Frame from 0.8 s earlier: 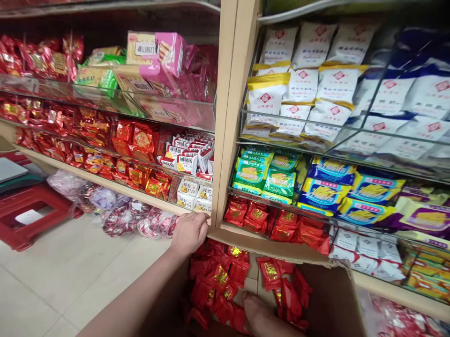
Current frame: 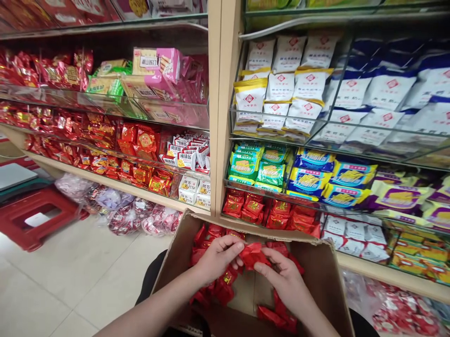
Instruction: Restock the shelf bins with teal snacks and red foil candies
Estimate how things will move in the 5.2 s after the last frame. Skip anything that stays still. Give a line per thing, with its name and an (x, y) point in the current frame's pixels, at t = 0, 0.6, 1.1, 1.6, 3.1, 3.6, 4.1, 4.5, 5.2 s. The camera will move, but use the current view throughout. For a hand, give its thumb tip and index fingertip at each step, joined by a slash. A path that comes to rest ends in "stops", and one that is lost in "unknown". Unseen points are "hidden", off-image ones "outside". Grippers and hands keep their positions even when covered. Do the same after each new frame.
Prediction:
red foil candy packet: (253, 256) (254, 259) (268, 265) (274, 215) hidden hidden hidden hidden hidden
red foil candy packet: (264, 257) (264, 257) (264, 257) (264, 257) (264, 257) (264, 257) (264, 257) (260, 253) (244, 261)
left hand: (244, 243)/(247, 251) (254, 265)/(247, 237) (241, 257)/(248, 243) (206, 213)/(211, 213) (206, 215)/(210, 214) (205, 216)/(208, 215) (204, 214)/(208, 214) (204, 216)/(207, 215) (242, 248)/(245, 256)
right hand: (257, 263)/(251, 252) (260, 266)/(264, 244) (277, 271)/(277, 255) (272, 222)/(273, 217) (253, 210)/(258, 209) unknown

